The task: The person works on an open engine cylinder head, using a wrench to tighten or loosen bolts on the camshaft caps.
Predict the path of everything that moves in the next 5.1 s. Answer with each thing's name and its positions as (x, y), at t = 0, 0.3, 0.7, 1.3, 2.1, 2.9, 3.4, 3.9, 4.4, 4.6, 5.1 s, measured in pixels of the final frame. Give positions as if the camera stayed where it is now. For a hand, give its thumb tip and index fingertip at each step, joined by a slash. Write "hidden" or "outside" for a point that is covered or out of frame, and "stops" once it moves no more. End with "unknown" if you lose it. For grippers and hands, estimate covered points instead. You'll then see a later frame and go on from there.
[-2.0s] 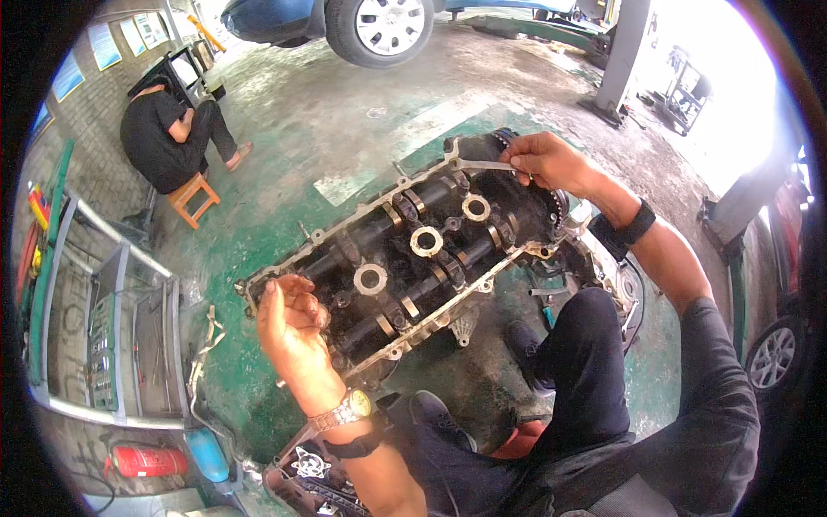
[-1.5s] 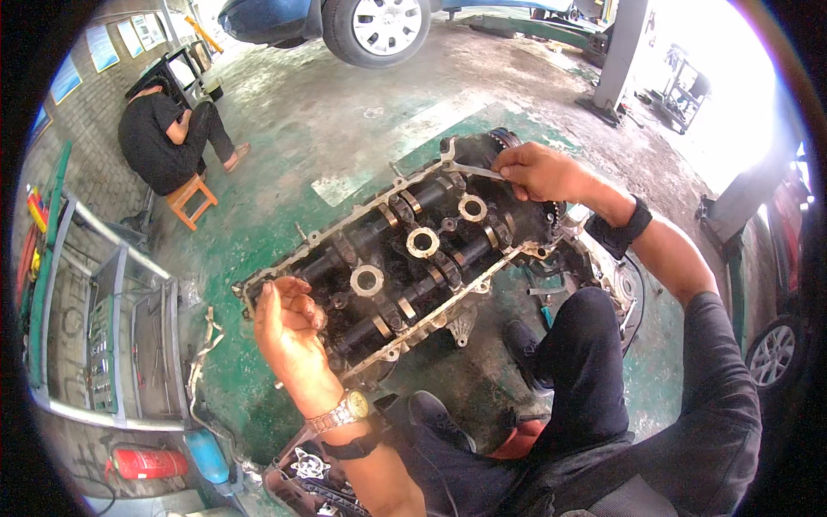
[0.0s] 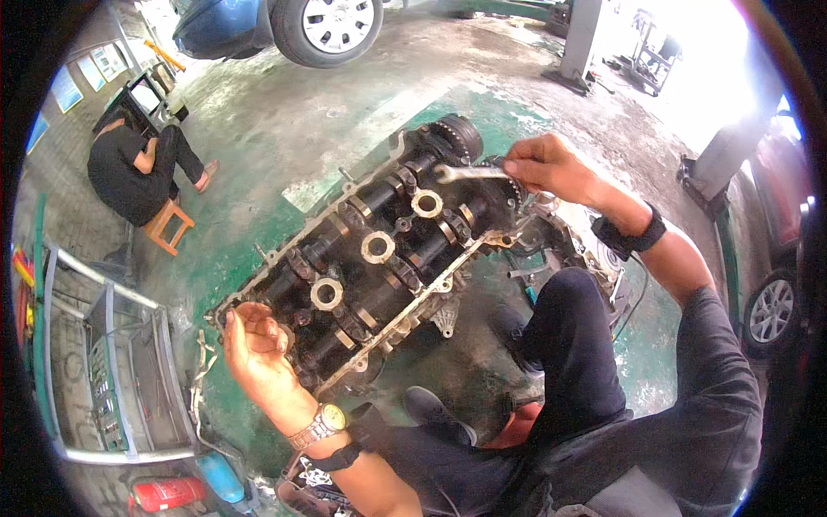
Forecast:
silver combination wrench: (481, 172) (496, 197) (487, 201) (484, 201) (489, 222) (475, 245) (464, 249) (493, 210) (486, 190) stops
right hand: (505, 165)/(509, 176) (520, 189)/(524, 195) (511, 197)/(518, 200) (506, 194)/(515, 190) (520, 235)/(517, 234) (483, 280)/(472, 267) (458, 277)/(447, 274) (524, 226)/(520, 222) (506, 182)/(512, 185) (502, 180)/(507, 184) (497, 176)/(506, 180)

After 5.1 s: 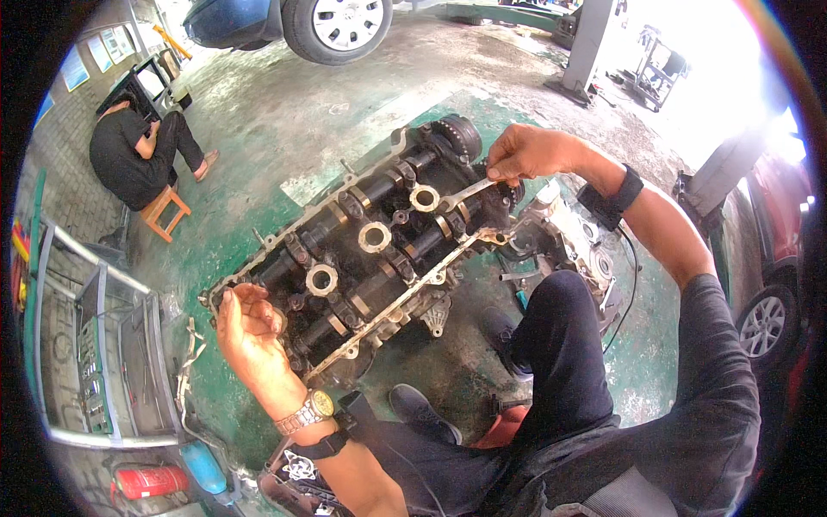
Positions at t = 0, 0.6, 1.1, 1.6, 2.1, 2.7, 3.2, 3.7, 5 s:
silver combination wrench: (477, 187) (481, 198) (482, 209) (484, 220) (464, 249) (488, 189) (483, 193) (485, 212) (464, 236)
right hand: (494, 176)/(503, 181) (498, 189)/(519, 200) (510, 224)/(512, 221) (505, 244)/(500, 242) (462, 266)/(455, 279) (512, 180)/(511, 183) (505, 184)/(508, 190) (513, 223)/(510, 224) (510, 236)/(496, 229)

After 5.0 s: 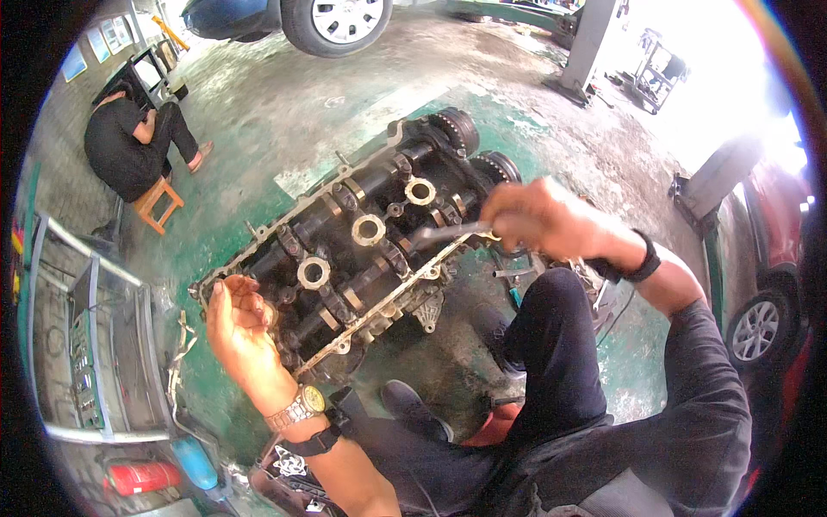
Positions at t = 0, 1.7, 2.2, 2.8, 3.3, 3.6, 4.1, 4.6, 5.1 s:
silver combination wrench: (460, 230) (479, 185) (484, 192) (486, 193) (479, 212) (466, 273) (488, 183) (488, 199) (489, 197)
right hand: (506, 231)/(492, 224) (496, 173)/(509, 178) (506, 186)/(511, 188) (510, 202)/(508, 191) (509, 229)/(504, 224) (501, 259)/(494, 260) (524, 174)/(515, 175) (522, 195)/(512, 196) (526, 218)/(518, 204)

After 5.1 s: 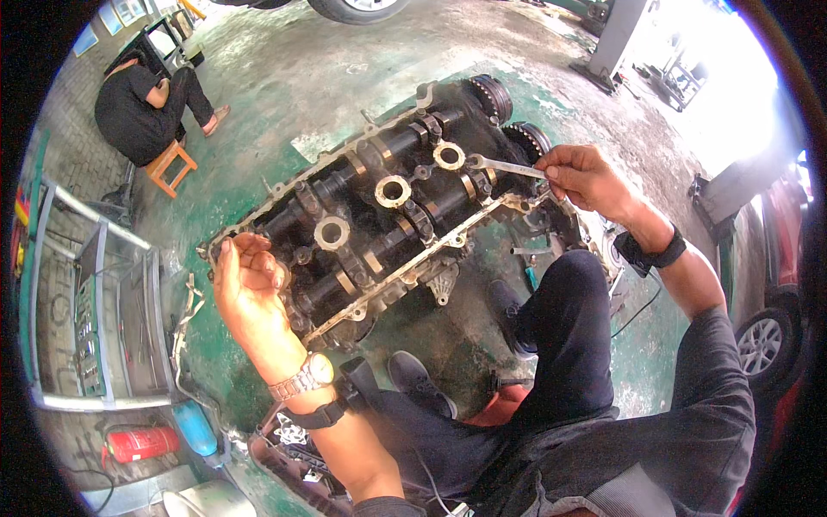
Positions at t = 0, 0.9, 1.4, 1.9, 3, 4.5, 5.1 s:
silver combination wrench: (518, 169) (515, 185) (509, 196) (505, 204) (495, 205) (523, 162) (514, 164)
right hand: (555, 195)/(547, 180) (544, 204)/(532, 195) (529, 217)/(518, 209) (516, 212)/(504, 224) (498, 214)/(486, 222) (548, 158)/(540, 156) (535, 158)/(529, 159)

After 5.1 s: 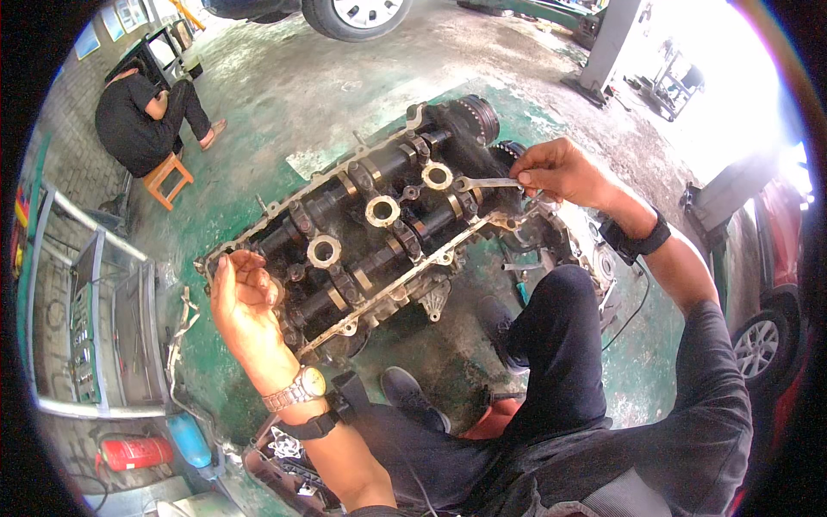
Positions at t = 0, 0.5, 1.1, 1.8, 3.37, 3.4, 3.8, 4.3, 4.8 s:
silver combination wrench: (500, 182) (496, 189) (498, 197) (500, 199) (448, 226) (448, 226) (444, 231) (455, 217) (453, 292)
right hand: (521, 176)/(515, 178) (517, 187)/(509, 186) (520, 205)/(505, 197) (521, 208)/(506, 194) (477, 228)/(460, 225) (477, 229)/(461, 226) (476, 235)/(463, 234) (486, 221)/(468, 211) (474, 302)/(474, 289)

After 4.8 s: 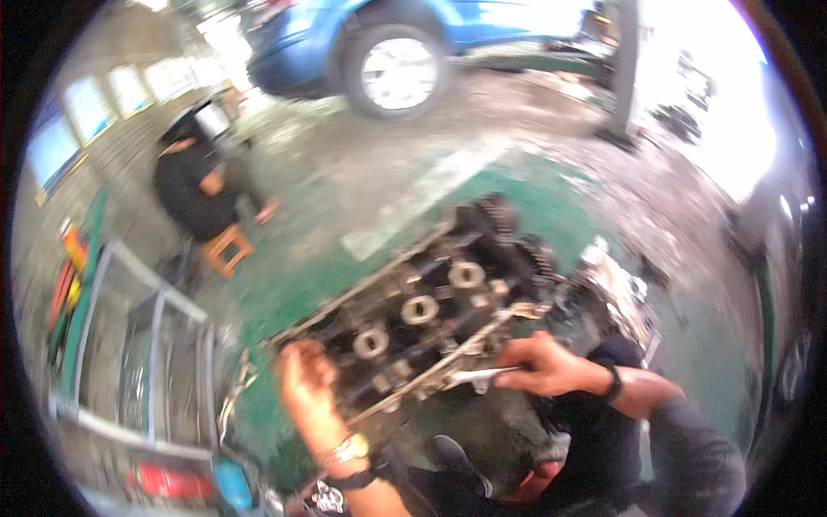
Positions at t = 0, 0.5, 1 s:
silver combination wrench: (482, 375) (478, 390) (501, 394)
left hand: (287, 353)/(305, 353) (273, 349)/(291, 344) (279, 351)/(300, 350)
right hand: (500, 383)/(501, 371) (504, 401)/(502, 388) (505, 413)/(504, 399)

